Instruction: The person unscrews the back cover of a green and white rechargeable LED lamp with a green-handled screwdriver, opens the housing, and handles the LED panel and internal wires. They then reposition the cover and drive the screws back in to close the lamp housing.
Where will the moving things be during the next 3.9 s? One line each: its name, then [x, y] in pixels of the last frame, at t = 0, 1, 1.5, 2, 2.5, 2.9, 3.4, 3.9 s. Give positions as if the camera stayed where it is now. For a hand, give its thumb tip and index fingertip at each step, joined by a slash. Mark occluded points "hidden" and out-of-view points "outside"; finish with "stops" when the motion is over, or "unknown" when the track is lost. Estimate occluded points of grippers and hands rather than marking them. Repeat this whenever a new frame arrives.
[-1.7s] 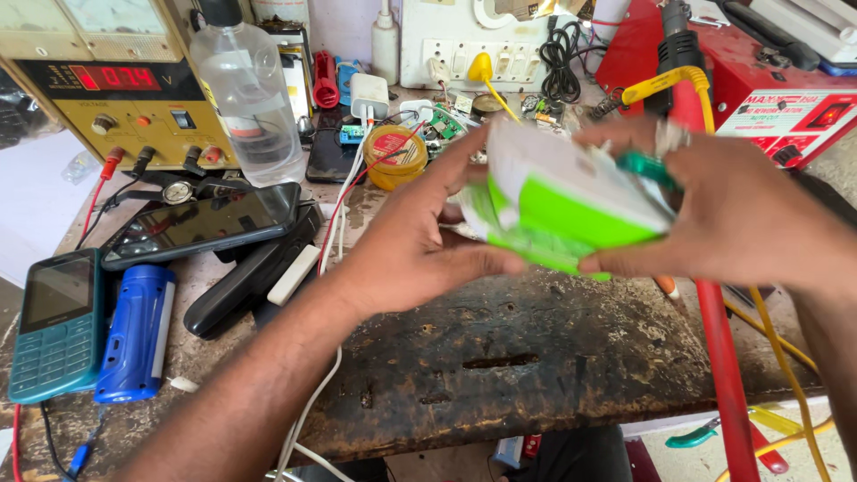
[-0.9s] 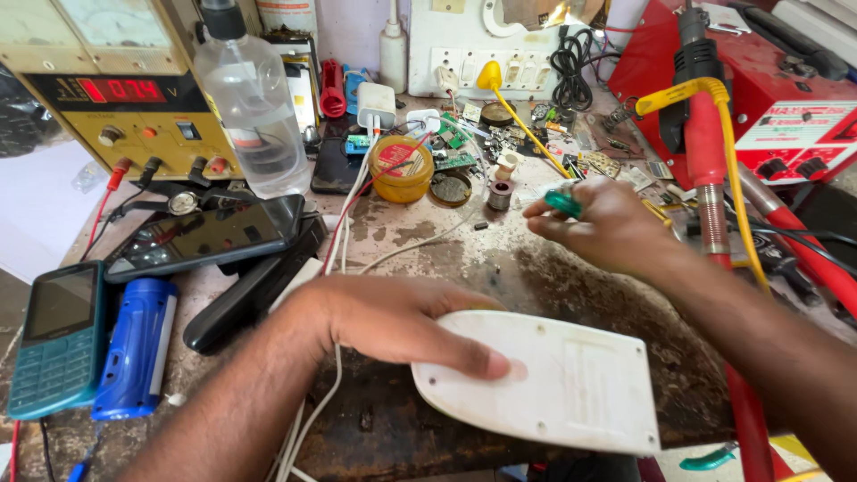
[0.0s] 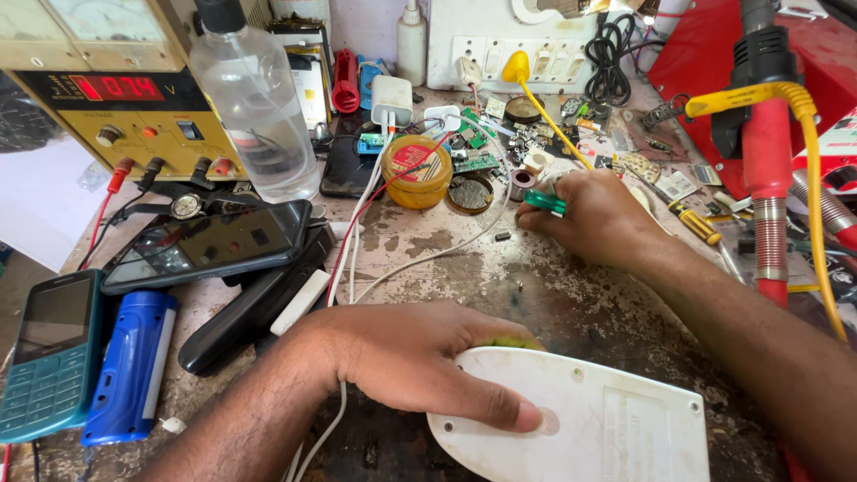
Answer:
green and white LED lamp: [573, 418] [570, 388] [572, 355] [569, 343] [559, 319] [549, 310] [550, 312] [556, 320]
green-handled screwdriver: [544, 202] [615, 227] [620, 265] [623, 269] [644, 256] [640, 312] [642, 319] [639, 268]
left hand: [528, 423]/[543, 389] [526, 375]/[540, 338] [531, 343]/[538, 319] [525, 317]/[524, 315] [512, 294]/[507, 287] [513, 287]/[504, 274] [516, 292]/[532, 259] [518, 300]/[549, 257]
right hand: [525, 226]/[534, 216] [572, 252]/[562, 247] [585, 294]/[565, 288] [584, 291]/[565, 278] [596, 278]/[581, 264] [611, 337]/[578, 336] [611, 347]/[575, 338] [588, 284]/[572, 270]

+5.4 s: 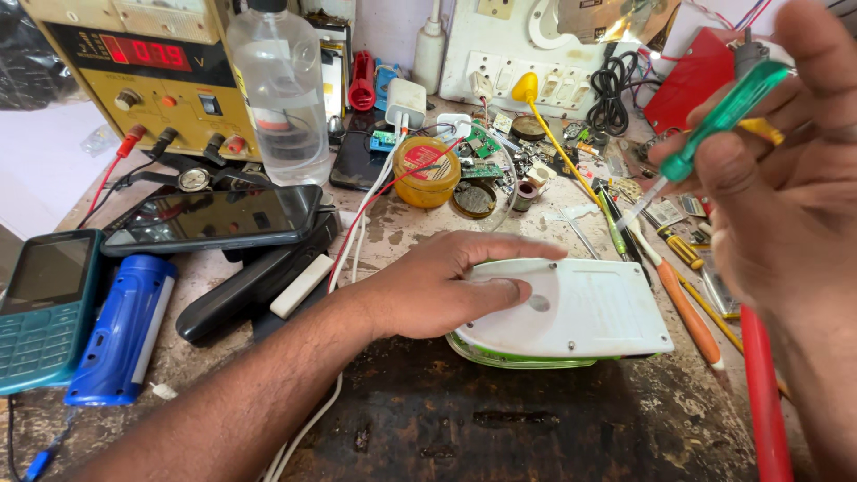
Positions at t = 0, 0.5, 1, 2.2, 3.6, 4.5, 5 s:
green-handled screwdriver: [703, 138] [642, 183] [624, 192] [624, 185] [624, 192] [624, 187] [614, 191]
left hand: [524, 298]/[561, 259] [521, 292]/[554, 261] [519, 292]/[554, 261] [528, 305]/[561, 264] [545, 289]/[566, 266] stops
right hand: [695, 151]/[770, 54] [644, 195]/[694, 112] [629, 207]/[675, 118] [621, 199]/[633, 125] [637, 205]/[626, 144] [635, 199]/[662, 238] [628, 212]/[626, 228]

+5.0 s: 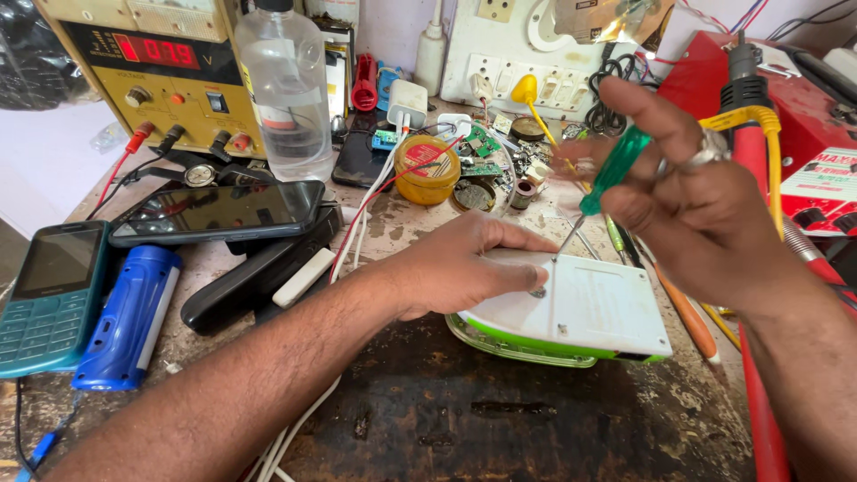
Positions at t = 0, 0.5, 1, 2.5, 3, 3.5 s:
green-handled screwdriver: [607, 178] [614, 187] [612, 188] [600, 186] [597, 190] [655, 155]
right hand: [620, 199]/[618, 214] [606, 209]/[618, 167] [597, 223]/[625, 131] [594, 219]/[621, 132] [590, 224]/[611, 142] [641, 202]/[672, 160]

